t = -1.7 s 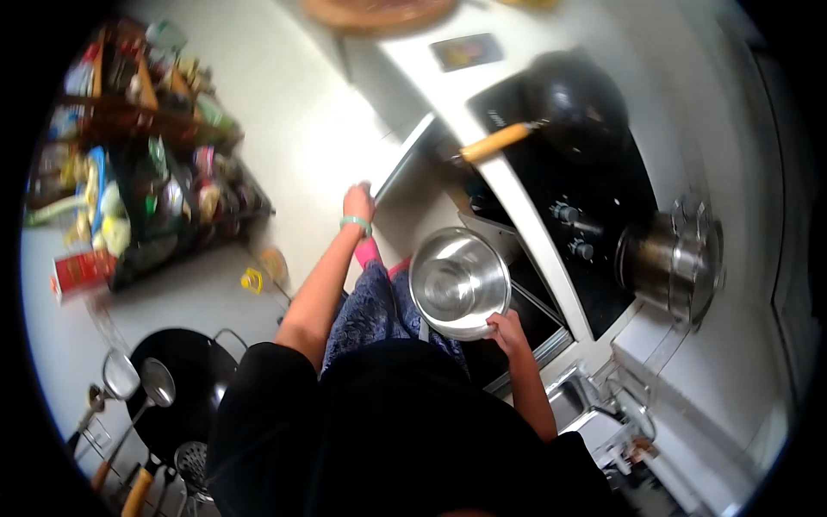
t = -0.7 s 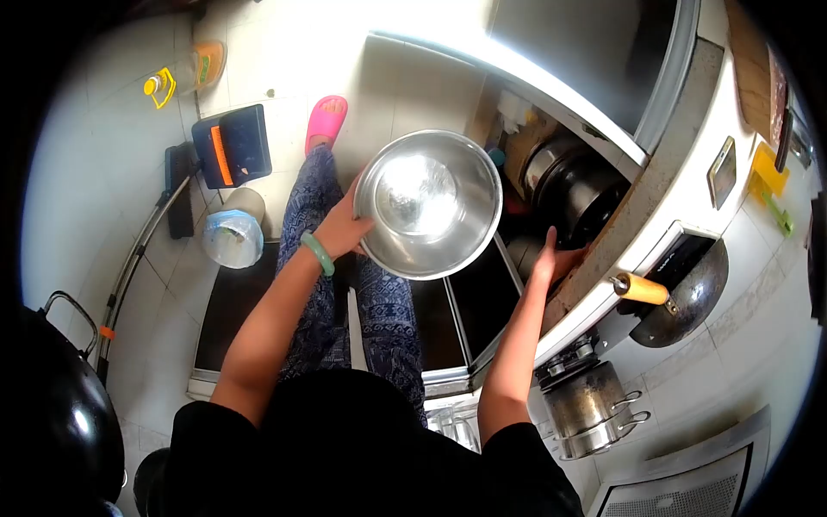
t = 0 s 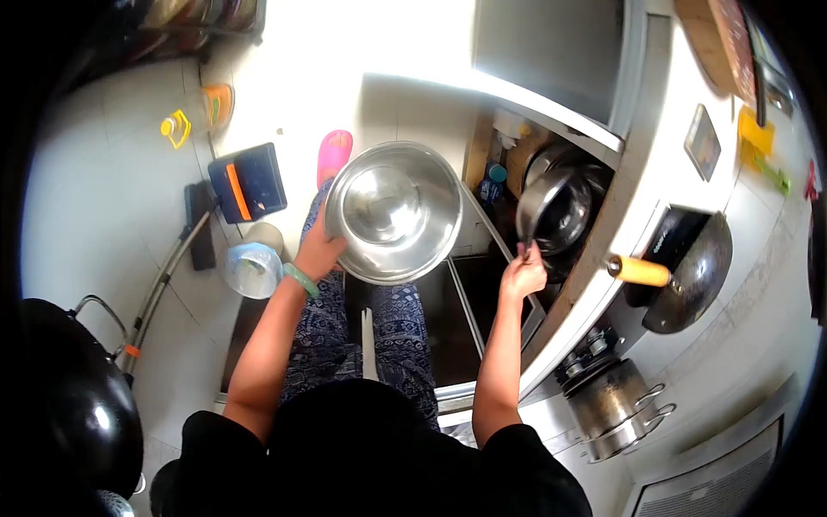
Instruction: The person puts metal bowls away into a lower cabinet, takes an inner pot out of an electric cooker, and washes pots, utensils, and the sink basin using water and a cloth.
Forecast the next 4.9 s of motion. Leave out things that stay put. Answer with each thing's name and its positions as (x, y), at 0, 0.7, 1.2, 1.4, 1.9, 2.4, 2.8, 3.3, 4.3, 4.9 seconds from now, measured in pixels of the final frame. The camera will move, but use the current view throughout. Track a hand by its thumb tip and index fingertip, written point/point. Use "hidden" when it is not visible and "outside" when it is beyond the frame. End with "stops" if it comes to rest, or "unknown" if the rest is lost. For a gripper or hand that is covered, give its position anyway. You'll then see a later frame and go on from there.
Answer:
medium steel mixing bowl: (394, 212) (341, 220) (519, 443) (507, 465) (502, 470) (505, 479) (479, 455) (475, 451) (456, 372) (547, 219)
large steel basin: (558, 213) (516, 468) (499, 496) (483, 489) (476, 496) (476, 496) (476, 496) (477, 461) (456, 391) (546, 225)
small shallow steel bowl: (563, 217) (482, 423) (490, 461) (474, 454) (471, 454) (478, 463) (468, 508) (472, 448) (457, 371) (550, 221)
left hand: (341, 240)/(339, 194) (258, 195)/(304, 133) (516, 472)/(524, 446) (505, 485)/(510, 472) (504, 487)/(509, 471) (503, 491)/(507, 476) (485, 454)/(499, 437) (476, 442)/(492, 434) (390, 148)/(388, 58) (389, 82)/(401, 85)
right hand: (524, 248)/(531, 241) (433, 460)/(435, 456) (455, 465)/(461, 461) (442, 458)/(447, 454) (461, 458)/(463, 458) (475, 473)/(475, 471) outside (459, 461)/(461, 464) (439, 418)/(441, 410) (516, 260)/(514, 255)

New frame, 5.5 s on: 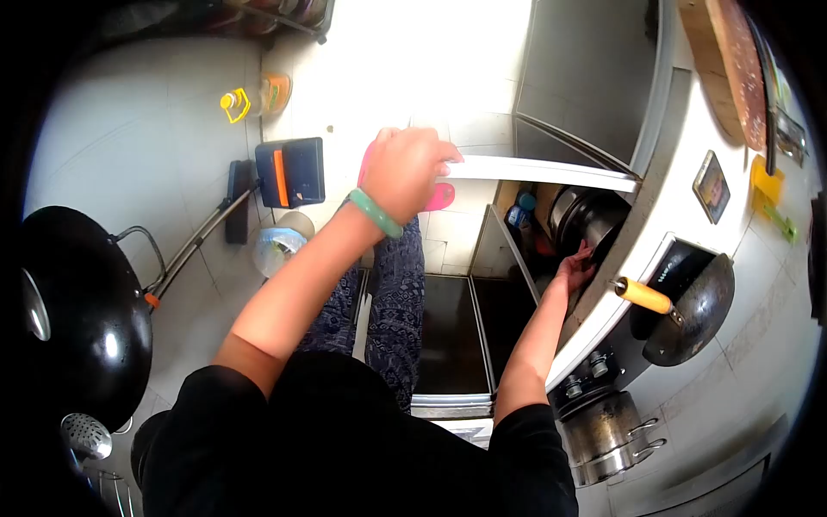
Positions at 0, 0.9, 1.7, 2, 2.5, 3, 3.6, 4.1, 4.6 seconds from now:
medium steel mixing bowl: (592, 225) (597, 230) (493, 232) (485, 212) (479, 197) (509, 213) (588, 225) hidden hidden
large steel basin: (589, 225) (594, 230) (495, 230) (488, 210) (483, 193) (514, 210) (590, 226) hidden hidden
small shallow steel bowl: hidden hidden (491, 226) (483, 209) (478, 191) (503, 206) hidden hidden hidden
small deep steel bowl: hidden hidden (593, 216) (593, 216) (597, 223) (548, 219) hidden hidden hidden
glossy gray cabinet door: (530, 169) (520, 169) (541, 141) (541, 141) (541, 141) (541, 141) (541, 141) (541, 141) (563, 132)
left hand: (446, 167)/(453, 163) (442, 178)/(453, 169) (459, 235)/(466, 173) (437, 222)/(444, 192) (434, 210)/(444, 160) (472, 228)/(482, 174) (564, 250)/(581, 211) (554, 229)/(565, 215) (560, 176)/(596, 141)
right hand: (594, 265)/(585, 246) (601, 261)/(586, 238) (476, 293)/(482, 280) (520, 265)/(511, 260) (580, 229)/(589, 231) (517, 267)/(519, 272) (530, 301)/(553, 297) (491, 319)/(500, 307) (480, 331)/(489, 317)

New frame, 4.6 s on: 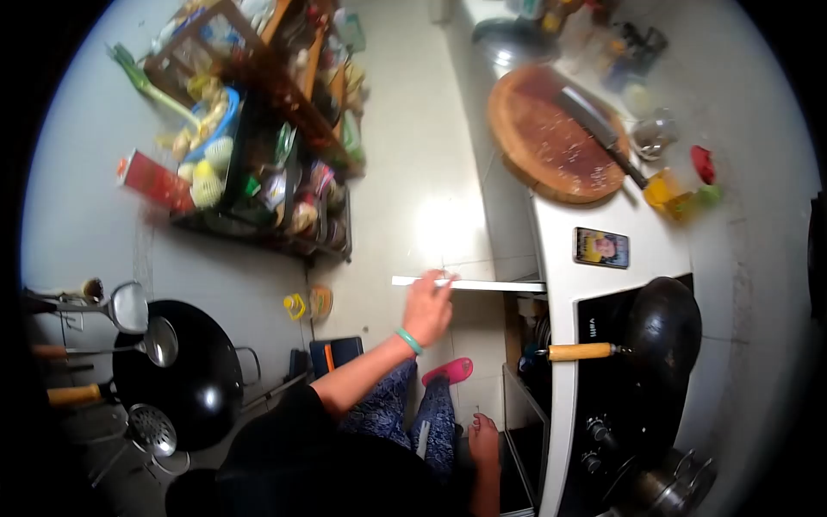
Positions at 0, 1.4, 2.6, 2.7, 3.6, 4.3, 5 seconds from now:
glossy gray cabinet door: (468, 283) (501, 342) hidden hidden hidden hidden hidden
dark inner cooker pot: hidden outside outside outside outside outside (327, 84)
steel ladle: hidden hidden outside outside outside outside (285, 79)
left hand: (450, 303)/(455, 280) (466, 284)/(471, 287) outside outside outside outside outside
right hand: (473, 425)/(478, 414) (485, 380)/(493, 373) outside outside outside outside (228, 173)/(234, 169)

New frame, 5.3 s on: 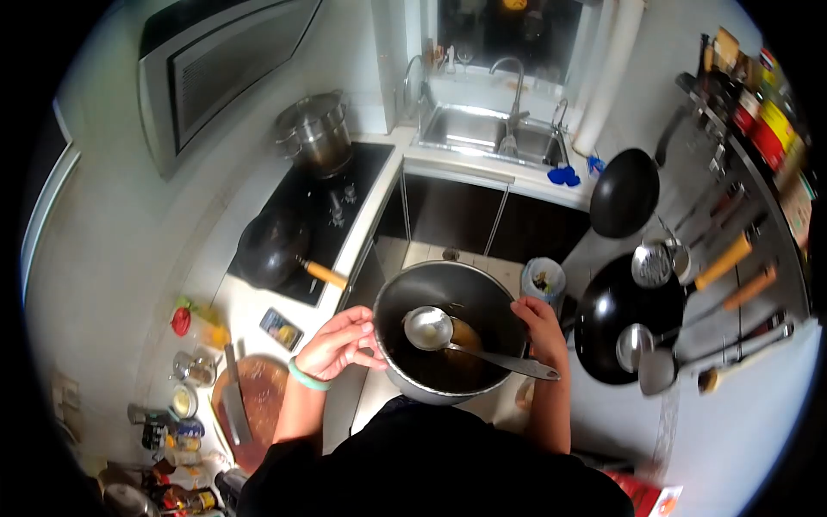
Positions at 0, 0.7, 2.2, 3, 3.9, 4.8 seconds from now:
dark inner cooker pot: (450, 330) (473, 141) (466, 113) (474, 126) (485, 116) (468, 118)
steel ladle: (465, 346) (479, 145) hidden (481, 124) (490, 120) (475, 112)
left hand: (363, 325)/(374, 322) (445, 138)/(439, 134) (483, 122)/(486, 121) (467, 110)/(469, 108) (465, 107)/(462, 104) (452, 107)/(450, 107)
right hand: (516, 304)/(517, 313) (506, 133)/(514, 136) (495, 139)/(497, 140) (487, 135)/(487, 139) (523, 110)/(530, 108) (485, 116)/(492, 120)

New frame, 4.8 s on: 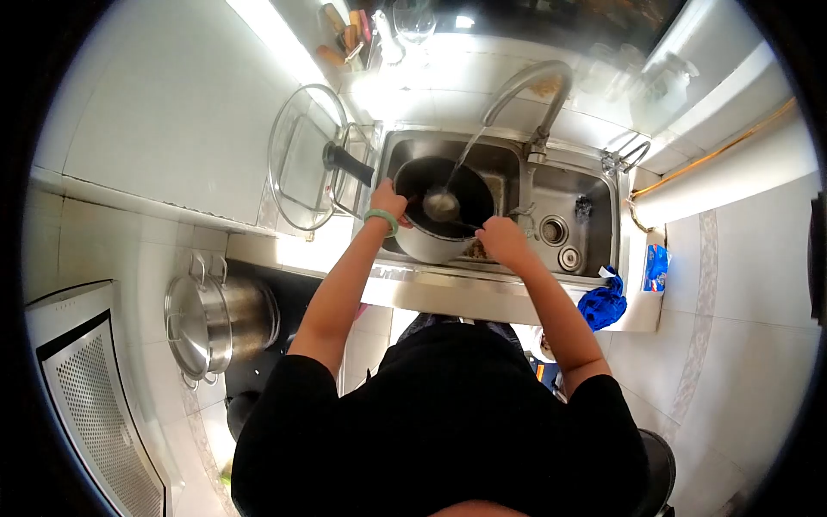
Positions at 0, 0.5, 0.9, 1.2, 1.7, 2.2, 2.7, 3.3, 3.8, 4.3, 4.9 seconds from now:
dark inner cooker pot: (442, 208) (449, 214) (440, 218) (439, 213) (455, 190) (444, 194) (426, 195) (416, 204) (432, 209) (436, 200) (454, 206)
steel ladle: (454, 216) (485, 173) (504, 178) (500, 196) (494, 221) (489, 242) (507, 237) (507, 233) (504, 233) (502, 230) hidden
left hand: (403, 201)/(400, 190) (407, 208)/(402, 196) (394, 213)/(393, 200) (392, 221)/(391, 205) (403, 205)/(396, 186) (440, 157)/(442, 146) (442, 165)/(440, 158) (464, 198)/(464, 186) (443, 176)/(444, 168) (406, 177)/(403, 159) (406, 208)/(400, 195)
right hand: (476, 235)/(491, 239) (516, 194)/(520, 197) (526, 188)/(534, 189) (501, 216)/(508, 220) (491, 238)/(495, 243) (491, 262)/(494, 269) (504, 265)/(505, 267) (508, 262)/(509, 259) (501, 259)/(504, 262) (496, 266)/(505, 252) (519, 223)/(523, 208)

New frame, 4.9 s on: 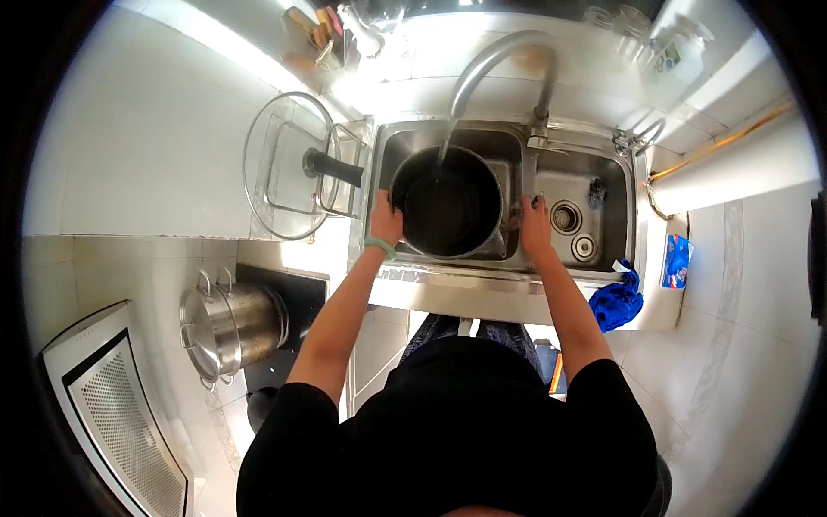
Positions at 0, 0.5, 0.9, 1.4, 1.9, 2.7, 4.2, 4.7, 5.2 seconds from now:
dark inner cooker pot: (446, 202) (443, 208) (451, 211) (449, 209) (446, 207) (446, 206) (408, 203) (377, 226) (425, 241)
gray dishcloth: (531, 207) (443, 220) (480, 218) (480, 219) (472, 226) hidden (514, 199) (520, 199) (603, 167)
left hand: (395, 209)/(387, 195) (402, 226)/(394, 219) (408, 227)/(402, 217) (407, 221)/(398, 207) (405, 228)/(397, 216) (409, 224)/(396, 205) (404, 161)/(398, 152) (387, 172)/(383, 162) (369, 213)/(377, 185)
right hand: (521, 215)/(525, 198) (434, 227)/(435, 217) (465, 241)/(469, 227) (456, 228)/(458, 222) (459, 242)/(460, 238) (404, 220)/(398, 221) (517, 196)/(523, 198) (531, 198)/(534, 191) (627, 156)/(621, 156)

